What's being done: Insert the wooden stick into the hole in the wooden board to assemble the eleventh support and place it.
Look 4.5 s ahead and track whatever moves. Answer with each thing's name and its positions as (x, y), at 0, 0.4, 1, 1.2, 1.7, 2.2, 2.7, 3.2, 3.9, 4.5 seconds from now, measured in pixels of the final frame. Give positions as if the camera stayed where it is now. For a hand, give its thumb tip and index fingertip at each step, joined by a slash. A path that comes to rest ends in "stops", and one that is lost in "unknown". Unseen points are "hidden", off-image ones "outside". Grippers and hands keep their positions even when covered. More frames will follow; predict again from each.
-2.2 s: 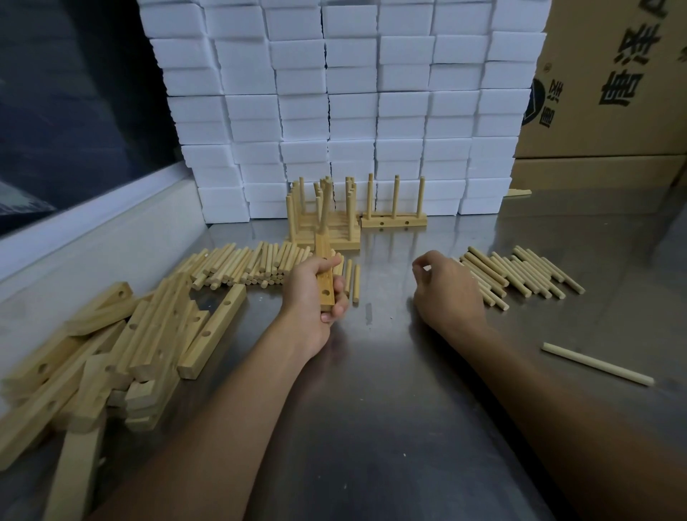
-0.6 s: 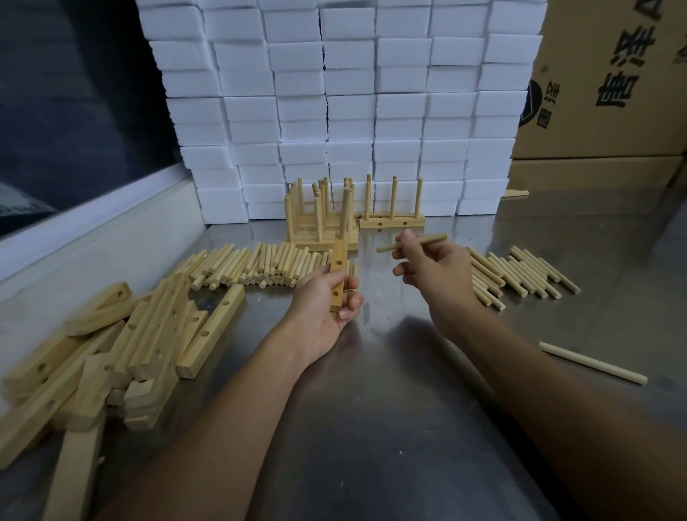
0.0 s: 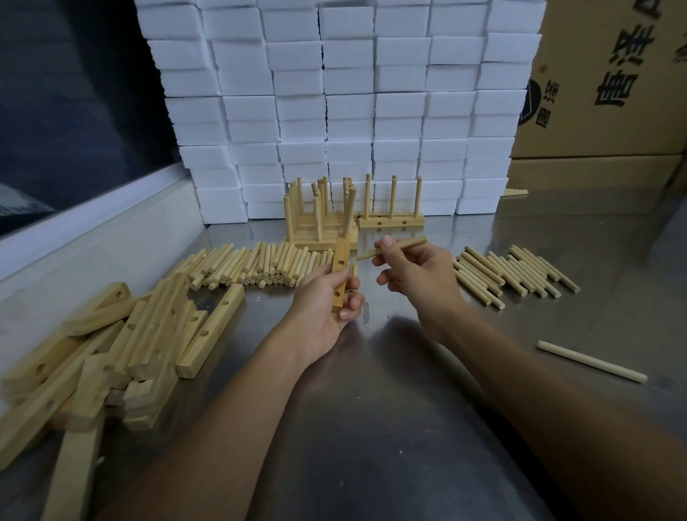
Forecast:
wooden board with holes and a peg: (340, 274) (344, 273) (349, 279) (350, 279) (328, 281) (323, 281) (325, 281) (325, 281) (326, 282) (330, 286)
short wooden stick: (392, 248) (382, 251) (370, 244) (369, 241) (326, 241) (322, 239) (323, 239) (325, 240) (326, 240) (333, 241)
short wooden stick: (354, 271) (354, 271) (354, 271) (354, 271) (354, 271) (356, 287) (377, 267) (384, 262) (371, 253) (335, 263)
left hand: (347, 274)/(354, 270) (349, 276)/(359, 267) (356, 278)/(364, 272) (355, 277)/(364, 272) (330, 270)/(340, 273) (325, 272)/(336, 270) (327, 272)/(340, 270) (328, 271)/(341, 269) (328, 273)/(344, 269) (330, 271)/(352, 264)
right hand: (385, 238)/(379, 249) (373, 243)/(366, 256) (355, 243)/(357, 253) (354, 241)/(356, 252) (358, 271)/(355, 266) (361, 286)/(377, 292) (388, 284)/(377, 261) (374, 249)/(373, 255) (363, 252)/(354, 268) (326, 274)/(331, 282)

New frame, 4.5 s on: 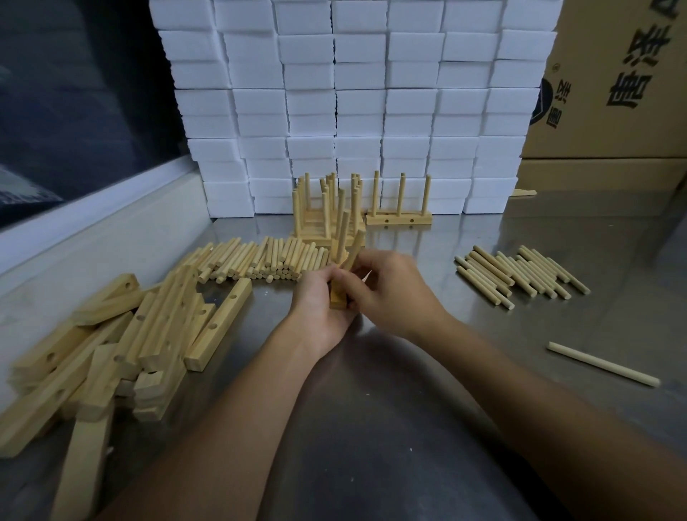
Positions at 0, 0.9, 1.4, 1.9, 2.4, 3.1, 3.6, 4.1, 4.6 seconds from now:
wooden board with holes and a peg: (338, 283) (337, 280) (340, 265) (351, 262) (419, 230) (399, 225) (398, 219) stops
short wooden stick: (342, 237) (343, 236) (348, 227) (360, 225) (431, 201) (401, 203) (400, 195) stops
short wooden stick: (351, 258) (346, 264) (383, 239) (402, 230) (463, 207) (433, 203) (429, 196) stops
left hand: (338, 267)/(361, 261) (337, 268)/(358, 265) (349, 261)/(367, 262) (347, 253)/(356, 255) (337, 256)/(345, 257) (332, 269)/(340, 266) (333, 268)/(343, 265) stops
right hand: (336, 269)/(340, 278) (335, 274)/(348, 289) (370, 250)/(371, 264) (384, 258)/(383, 259) (446, 231)/(448, 240) (426, 226)/(433, 225) (425, 219)/(430, 222) (409, 237)/(420, 225) (398, 253)/(405, 251)

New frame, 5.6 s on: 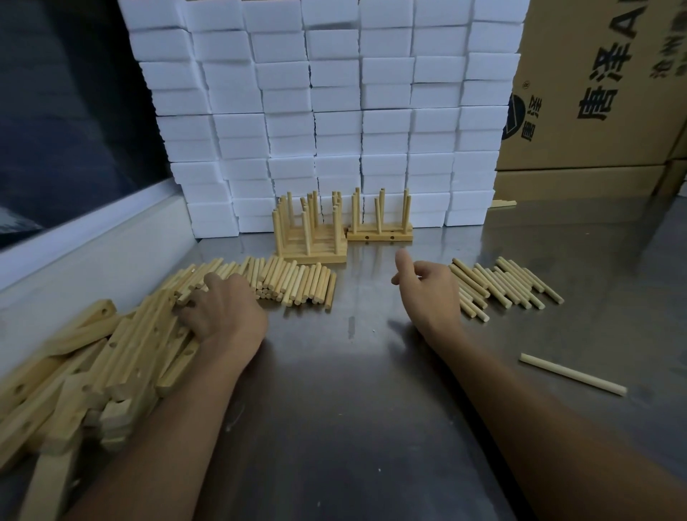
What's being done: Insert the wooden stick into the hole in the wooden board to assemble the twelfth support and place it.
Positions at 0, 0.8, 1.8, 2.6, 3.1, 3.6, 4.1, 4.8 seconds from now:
wooden board with holes: (184, 360) (277, 282) (303, 292) (307, 294) (310, 295) (330, 284) (334, 288) (338, 290)
short wooden stick: hidden hidden hidden (415, 292) (411, 279) (362, 270) (369, 277) (386, 286)
left hand: (244, 310)/(234, 297) (307, 302)/(317, 275) (298, 256)/(315, 262) (310, 289)/(321, 277) (311, 289)/(323, 274) (342, 275)/(348, 282) (344, 286)/(336, 299) (341, 292)/(334, 307)
right hand: (402, 248)/(397, 283) (397, 259)/(387, 286) (386, 270)/(385, 290) (418, 299)/(421, 290) (399, 269)/(402, 279) (359, 269)/(355, 250) (365, 273)/(362, 265) (369, 272)/(374, 272)

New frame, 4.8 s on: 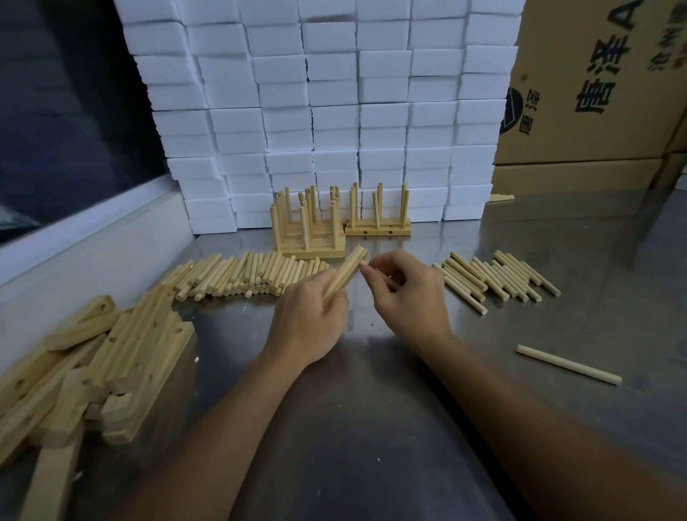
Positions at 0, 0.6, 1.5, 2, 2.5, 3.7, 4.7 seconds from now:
wooden board with holes: (336, 284) (349, 300) (322, 289) (316, 284) (311, 281) (328, 277) (333, 281)
short wooden stick: (384, 279) (387, 247) (320, 227) (315, 225) (304, 220) (330, 215) (338, 221)
short wooden stick: hidden hidden hidden hidden (436, 267) (403, 278) (415, 255)
left hand: (339, 286)/(333, 301) (351, 283)/(362, 296) (315, 269)/(334, 276) (303, 270)/(320, 276) (324, 291)/(326, 283) (335, 279)/(341, 268) (340, 284)/(347, 277)
right hand: (367, 266)/(372, 265) (373, 250)/(378, 246) (417, 285)/(432, 279) (427, 284)/(434, 274) (430, 296)/(433, 286) (385, 263)/(388, 259) (401, 252)/(394, 257)

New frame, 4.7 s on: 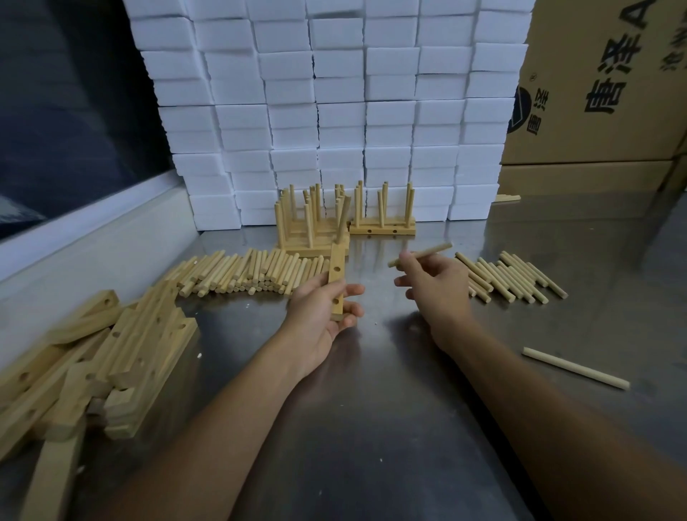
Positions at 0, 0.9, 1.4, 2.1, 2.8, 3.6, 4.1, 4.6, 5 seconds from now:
short wooden stick: (342, 219) (361, 226) (363, 227) (347, 220) (341, 213) (339, 213) (328, 217) stops
short wooden stick: (420, 255) (360, 252) (360, 251) (346, 246) (339, 245) (335, 244) stops
short wooden stick: hidden hidden hidden hidden (433, 270) (427, 277) (437, 257) (363, 270) (352, 273)
left hand: (344, 283)/(351, 276) (350, 288)/(363, 278) (352, 286)/(365, 279) (344, 285)/(350, 281) (342, 282)/(348, 278) (330, 278)/(340, 281) (326, 277)/(339, 276) stops
right hand: (405, 251)/(398, 256) (350, 253)/(347, 261) (348, 254)/(348, 266) (425, 260)/(423, 253) (435, 294)/(434, 276) (407, 265)/(413, 280) (422, 267)/(428, 240) (360, 264)/(355, 272) (345, 272)/(345, 270)

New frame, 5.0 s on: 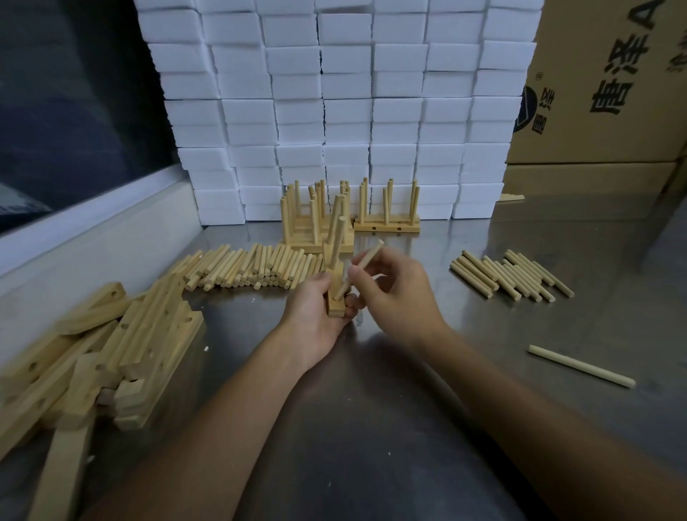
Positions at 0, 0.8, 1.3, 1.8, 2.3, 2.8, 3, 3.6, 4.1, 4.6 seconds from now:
wooden board with holes: (335, 281) (335, 282) (332, 276) (331, 277) (409, 258) (391, 262) (386, 249) (387, 231) stops
short wooden stick: (335, 216) (336, 218) (307, 225) (294, 232) (384, 217) (371, 224) (366, 216) (366, 207) stops
short wooden stick: (337, 243) (341, 245) (339, 238) (338, 239) (417, 224) (395, 235) (391, 223) (393, 209) stops
short wooden stick: (360, 269) (351, 269) (376, 248) (380, 245) (452, 235) (420, 245) (420, 228) (419, 208) stops
short wooden stick: hidden hidden hidden hidden (341, 275) (341, 275) (351, 279) (414, 286) stops
left hand: (329, 276)/(349, 271) (329, 276)/(352, 270) (346, 275)/(356, 268) (353, 276)/(352, 268) (349, 279)/(334, 263) (330, 292)/(339, 297) (337, 293)/(342, 299) stops
right hand: (352, 268)/(353, 266) (337, 276)/(334, 279) (365, 258)/(364, 263) (366, 279)/(371, 272) (435, 261)/(437, 264) (410, 267)/(419, 269) (414, 256)/(417, 257) (414, 234)/(423, 225) (401, 237)/(396, 235) (404, 229)/(405, 241)

